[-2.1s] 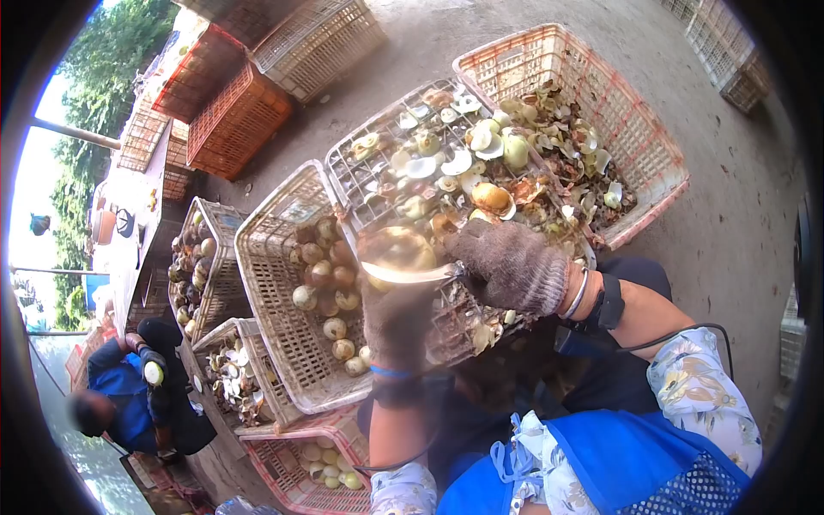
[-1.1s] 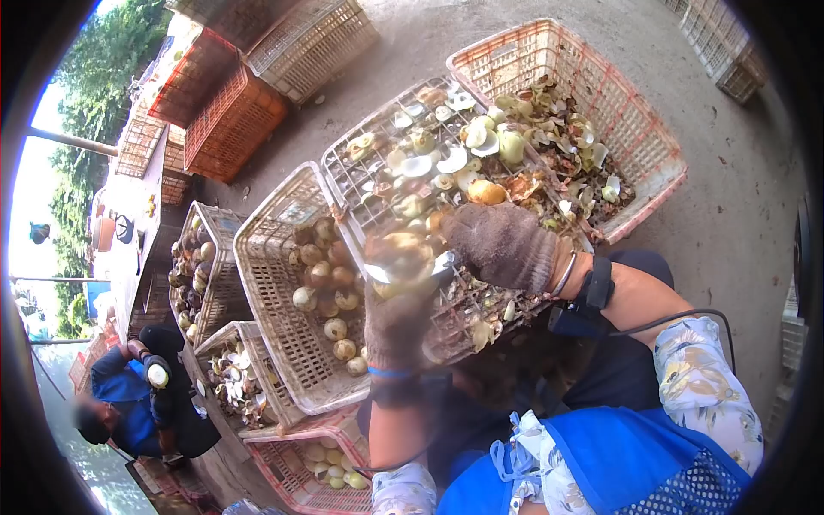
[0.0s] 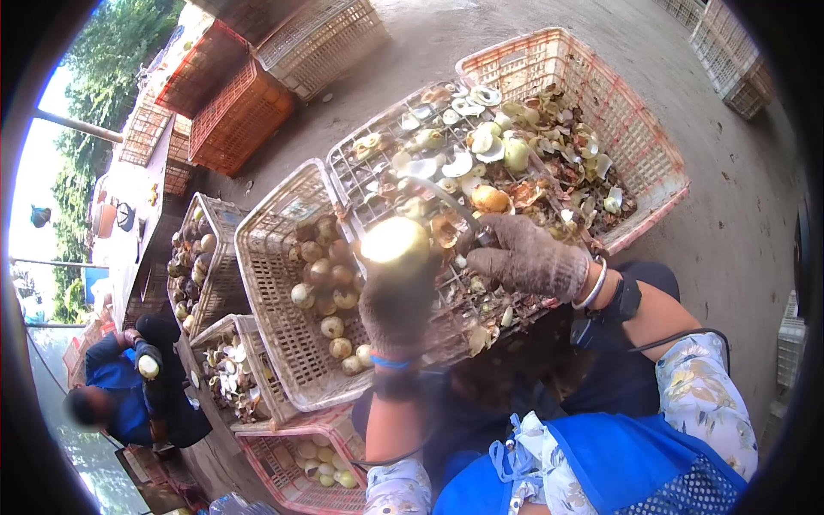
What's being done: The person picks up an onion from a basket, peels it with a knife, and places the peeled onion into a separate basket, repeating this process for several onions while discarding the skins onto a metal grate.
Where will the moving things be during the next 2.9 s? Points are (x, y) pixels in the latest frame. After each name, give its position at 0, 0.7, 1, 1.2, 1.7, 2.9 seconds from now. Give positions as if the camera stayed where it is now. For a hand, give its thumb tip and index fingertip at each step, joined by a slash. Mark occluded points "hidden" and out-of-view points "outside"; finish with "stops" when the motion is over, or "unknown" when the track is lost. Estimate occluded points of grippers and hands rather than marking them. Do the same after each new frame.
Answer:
curved knife: (453, 206) (440, 275) (434, 273) (430, 257) (420, 269) (453, 224)
yellowish onion: (395, 245) (417, 250) (401, 250) (370, 251) (361, 253) (424, 245)
left hand: (439, 267)/(408, 232) (424, 268)/(412, 248) (417, 260)/(413, 239) (350, 254)/(371, 246) (370, 261)/(365, 237) (448, 266)/(420, 228)
right hand: (470, 260)/(466, 253) (451, 287)/(438, 275) (444, 306)/(447, 300) (456, 274)/(454, 260) (468, 270)/(456, 249) (443, 259)/(439, 218)

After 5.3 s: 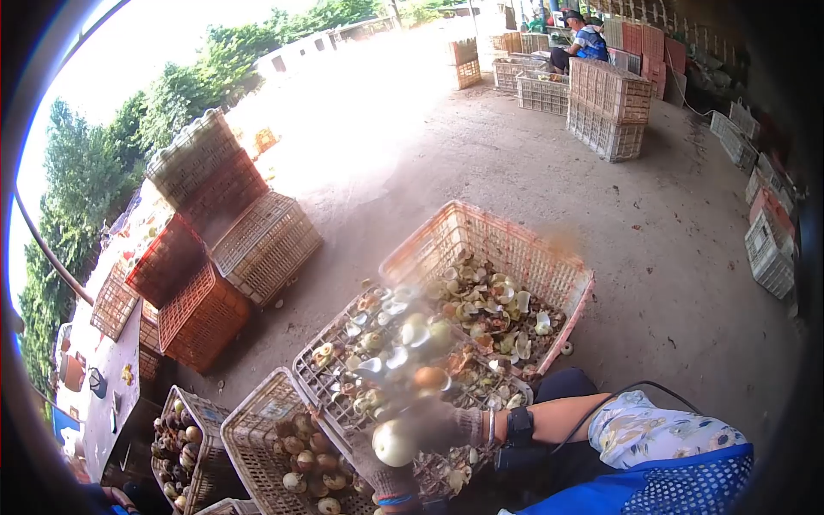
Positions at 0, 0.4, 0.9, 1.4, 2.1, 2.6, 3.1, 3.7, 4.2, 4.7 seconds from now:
curved knife: hidden hidden (402, 386) (389, 383) (386, 382) (395, 394) (390, 403) (393, 429) (405, 382) (421, 404)
yellowish onion: (395, 442) (397, 419) (393, 423) (392, 435) outside hidden hidden hidden hidden hidden
brown-skinned onion: hidden hidden hidden hidden (314, 500) (288, 459) (279, 451) (375, 432) (422, 421) (393, 425)
left hand: (361, 433)/(374, 419) (365, 429)/(371, 417) (397, 428)/(381, 410) (402, 444)/(387, 419) outside (309, 464)/(290, 459) (299, 460)/(289, 451) (391, 441)/(379, 418) (442, 445)/(392, 404) (421, 435)/(398, 409)
right hand: (391, 429)/(381, 419) (399, 416)/(390, 404) (395, 420)/(390, 401) (398, 412)/(392, 400) (395, 419)/(395, 410) (407, 421)/(400, 407) (405, 429)/(399, 412) (418, 420)/(407, 407) (436, 421)/(422, 408) (426, 420)/(409, 400)

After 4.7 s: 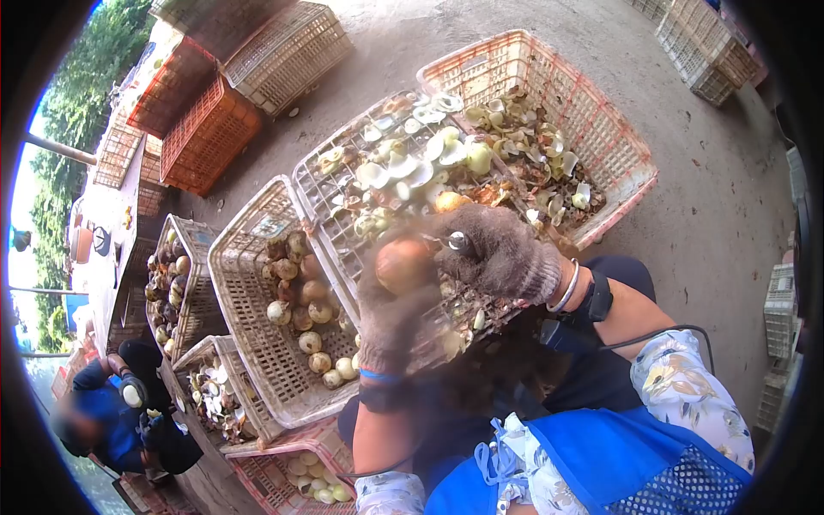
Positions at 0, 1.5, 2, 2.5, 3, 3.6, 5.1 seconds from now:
curved knife: (448, 239) (427, 270) (427, 258) (431, 250) (431, 234) (428, 232) (394, 236)
brown-skinned onion: (404, 264) (350, 251) (336, 262) (406, 254) (408, 257) (395, 256) (402, 258)
left hand: (437, 285)/(412, 239) (375, 263)/(351, 228) (323, 267)/(346, 241) (425, 272)/(402, 234) (426, 269)/(404, 238) (420, 279)/(403, 253) (407, 266)/(402, 244)
right hand: (449, 264)/(432, 228) (433, 298)/(426, 275) (424, 287)/(426, 259) (434, 275)/(422, 238) (433, 261)/(427, 245) (420, 261)/(424, 230) (422, 255)/(420, 234)

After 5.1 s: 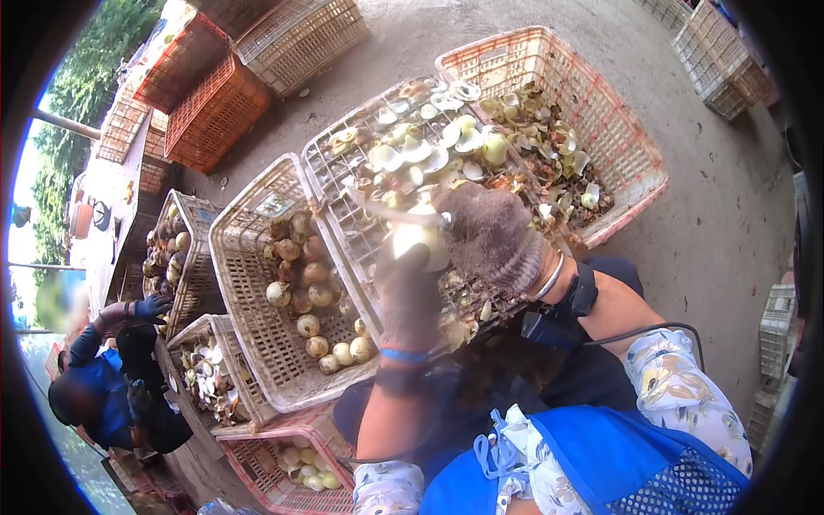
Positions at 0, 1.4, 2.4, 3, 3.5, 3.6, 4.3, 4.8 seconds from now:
curved knife: (412, 218) (453, 166) (377, 226) (448, 221) (414, 277) (414, 278) (394, 255) (420, 173)
large pale onion: (278, 294) (278, 294) (312, 282) (383, 262) (338, 245) (334, 246) (357, 263) (389, 261)
left hand: (421, 251)/(416, 228) (270, 317)/(250, 302) (333, 305)/(299, 256) (421, 262)/(385, 231) (331, 253)/(336, 232) (350, 257)/(326, 234) (311, 272)/(344, 231) (403, 273)/(377, 230)
right hand: (440, 239)/(440, 217) (447, 184)/(448, 157) (381, 276)/(377, 255) (442, 250)/(444, 219) (426, 288)/(418, 265) (424, 294)/(416, 273) (433, 252)/(429, 240) (408, 224)/(407, 215)

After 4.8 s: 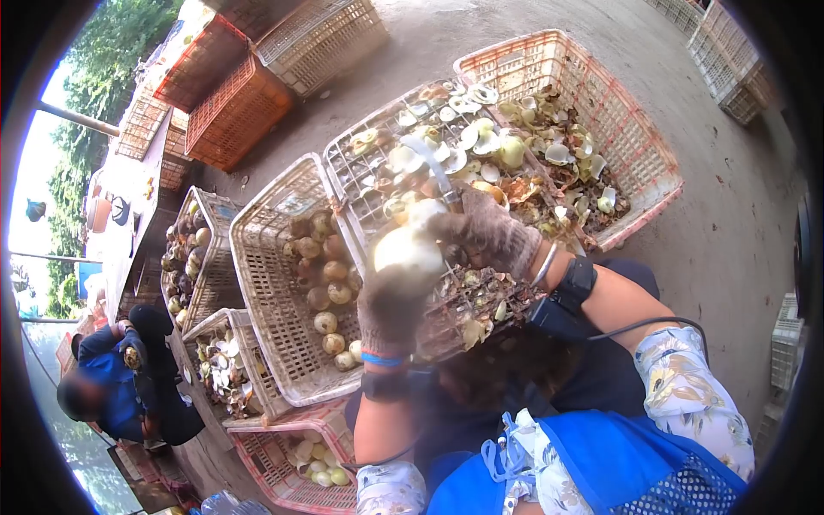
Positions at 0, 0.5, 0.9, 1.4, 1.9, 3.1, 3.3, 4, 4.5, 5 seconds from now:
curved knife: (438, 174) (510, 101) (459, 174) (428, 250) (423, 269) (430, 221) (429, 268) (438, 267) (414, 267) (407, 274)
large pale onion: (407, 257) (414, 270) (416, 241) (399, 250) (408, 248) (377, 245) (380, 243) (408, 246) (368, 247) (361, 247)
left hand: (420, 270)/(396, 228) (409, 276)/(406, 247) (418, 263)/(397, 217) (415, 268)/(388, 226) (435, 277)/(410, 243) (422, 252)/(386, 223) (350, 260)/(367, 226) (424, 251)/(413, 233) (319, 254)/(358, 226) (317, 257)/(350, 233)
right hand: (426, 222)/(425, 214) (487, 137)/(504, 111) (444, 249)/(438, 230) (475, 248)/(446, 215) (468, 250)/(457, 235) (446, 271)/(445, 258) (437, 297)/(437, 276) (437, 291)/(434, 268) (453, 279)/(456, 258) (462, 272)/(448, 251)

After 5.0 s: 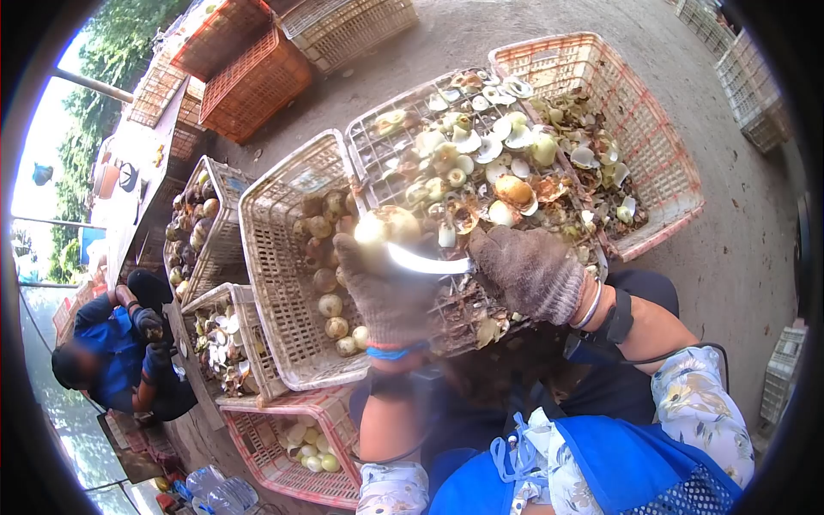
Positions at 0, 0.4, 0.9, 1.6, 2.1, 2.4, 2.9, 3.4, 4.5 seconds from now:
curved knife: (435, 265) (442, 241) (491, 219) (483, 204) (468, 206) (451, 241) (479, 203) (462, 189) (497, 145)
large pale onion: (386, 232) (391, 234) (438, 244) (461, 244) (461, 259) (468, 266) (468, 253) (446, 265) (458, 258)
left hand: (339, 238)/(375, 215) (337, 238)/(379, 212) (433, 246)/(436, 222) (479, 254)/(466, 219) (480, 274)/(469, 234) (488, 275)/(484, 249) (485, 266)/(452, 217) (459, 263)/(429, 217) (471, 262)/(436, 217)
right hand: (494, 269)/(481, 245) (493, 260)/(488, 238) (470, 251)/(475, 209) (490, 215)/(496, 208) (495, 259)/(479, 224) (496, 269)/(479, 244) (480, 228)/(476, 207) (473, 241)/(466, 250) (482, 204)/(478, 196)

